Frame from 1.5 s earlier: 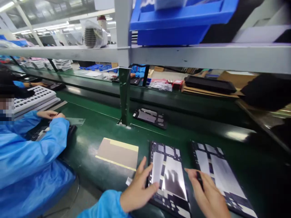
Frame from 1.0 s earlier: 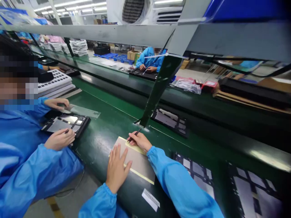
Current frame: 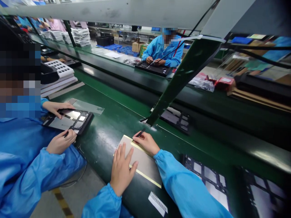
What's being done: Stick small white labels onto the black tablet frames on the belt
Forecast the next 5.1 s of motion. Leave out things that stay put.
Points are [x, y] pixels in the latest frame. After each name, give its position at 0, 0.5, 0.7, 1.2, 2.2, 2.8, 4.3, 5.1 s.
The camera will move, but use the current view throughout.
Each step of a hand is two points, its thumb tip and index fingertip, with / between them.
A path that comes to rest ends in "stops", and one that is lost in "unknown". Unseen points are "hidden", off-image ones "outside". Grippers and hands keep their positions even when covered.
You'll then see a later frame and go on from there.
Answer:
black tablet frame: [207, 182] [207, 182] [207, 182] outside [218, 207] [211, 204] [211, 204] [210, 201]
black tweezers: [139, 134] [137, 135] [169, 148] outside outside [178, 155] outside outside
left hand: [134, 161]/[134, 148] [134, 161]/[133, 148] [133, 160]/[133, 149] outside outside [144, 167]/[144, 155] [173, 201]/[173, 193] outside
right hand: [132, 138]/[134, 137] [132, 137]/[134, 136] [161, 151]/[160, 147] outside outside [169, 160]/[169, 155] outside outside

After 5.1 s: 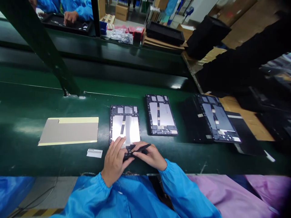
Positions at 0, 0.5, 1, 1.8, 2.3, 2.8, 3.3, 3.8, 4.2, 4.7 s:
black tablet frame: [126, 130] [125, 130] [125, 129] [119, 128] [119, 128] [124, 131] [127, 126] stops
black tweezers: [142, 148] [153, 144] [144, 154] [99, 140] [97, 142] [148, 159] [146, 153] stops
left hand: [130, 155]/[127, 154] [129, 159]/[130, 156] [126, 164]/[127, 162] [96, 160]/[96, 155] [95, 160]/[95, 155] [120, 157]/[121, 156] [123, 152]/[123, 152] [123, 152]/[123, 151] [125, 154]/[127, 150] [126, 154]/[129, 150]
right hand: [134, 154]/[134, 151] [142, 148]/[143, 145] [135, 157]/[135, 157] [91, 147]/[94, 145] [91, 149]/[93, 147] [137, 156]/[140, 157] [137, 150]/[138, 151] stops

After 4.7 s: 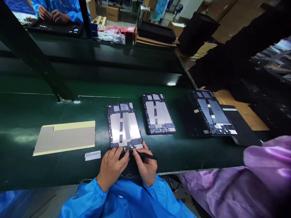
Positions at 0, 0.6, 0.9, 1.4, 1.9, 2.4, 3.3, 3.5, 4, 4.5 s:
black tablet frame: [124, 127] [125, 128] [122, 117] [114, 83] [104, 87] stops
black tablet frame: [158, 113] [158, 113] [158, 113] [161, 109] [147, 128] [128, 124] [128, 124] [128, 124] [134, 131] [139, 127]
black tweezers: [145, 156] [165, 156] [135, 133] [151, 133] [165, 132] [103, 125] [81, 112] [78, 113] [156, 144] [159, 157]
left hand: [126, 157]/[128, 152] [118, 156]/[114, 140] [109, 111]/[102, 103] [125, 80]/[122, 75] [140, 133]/[134, 121] [66, 143]/[59, 134] [90, 137]/[83, 127] [90, 137]/[83, 127] [122, 156]/[123, 148] [131, 154]/[135, 152]
right hand: [135, 152]/[135, 152] [154, 149]/[148, 151] [129, 132]/[128, 132] [137, 95]/[137, 94] [159, 131]/[155, 133] [96, 118]/[102, 127] [73, 118]/[81, 114] [68, 119]/[77, 115] [145, 142]/[148, 141] [149, 152]/[149, 153]

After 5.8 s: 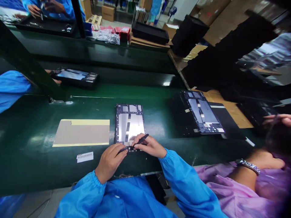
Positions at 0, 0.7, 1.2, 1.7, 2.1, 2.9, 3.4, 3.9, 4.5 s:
black tablet frame: [130, 127] [130, 126] [120, 122] [120, 122] [120, 122] [130, 127] [131, 126] [130, 126] [130, 129]
black tweezers: [141, 140] [141, 142] [126, 120] [74, 112] [71, 113] [147, 140] [147, 140] [146, 142] [144, 138]
left hand: [124, 153]/[127, 151] [125, 153]/[128, 151] [111, 154]/[114, 146] [70, 141]/[70, 134] [72, 140]/[73, 129] [132, 152]/[132, 151] [132, 153]/[132, 151] [136, 156]/[137, 153] [135, 166]/[134, 155]
right hand: [135, 146]/[135, 143] [135, 148]/[135, 146] [116, 125]/[120, 123] [66, 117]/[74, 114] [61, 118]/[71, 116] [141, 145]/[141, 144] [141, 146]/[141, 145] [141, 148]/[140, 147] [135, 140]/[137, 138]

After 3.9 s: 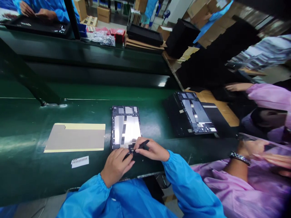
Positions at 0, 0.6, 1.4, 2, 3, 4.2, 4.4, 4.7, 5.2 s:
black tweezers: [142, 145] [140, 141] [81, 147] [151, 156] [146, 162] stops
left hand: [132, 159]/[133, 155] [131, 169]/[130, 158] [84, 177]/[82, 166] [109, 169]/[112, 165] [124, 156]/[126, 155] [124, 157]/[126, 155] stops
right hand: [137, 151]/[136, 150] [130, 143]/[132, 141] [71, 156]/[77, 154] [143, 154]/[145, 154] [139, 157]/[139, 158] [138, 158]/[139, 159] stops

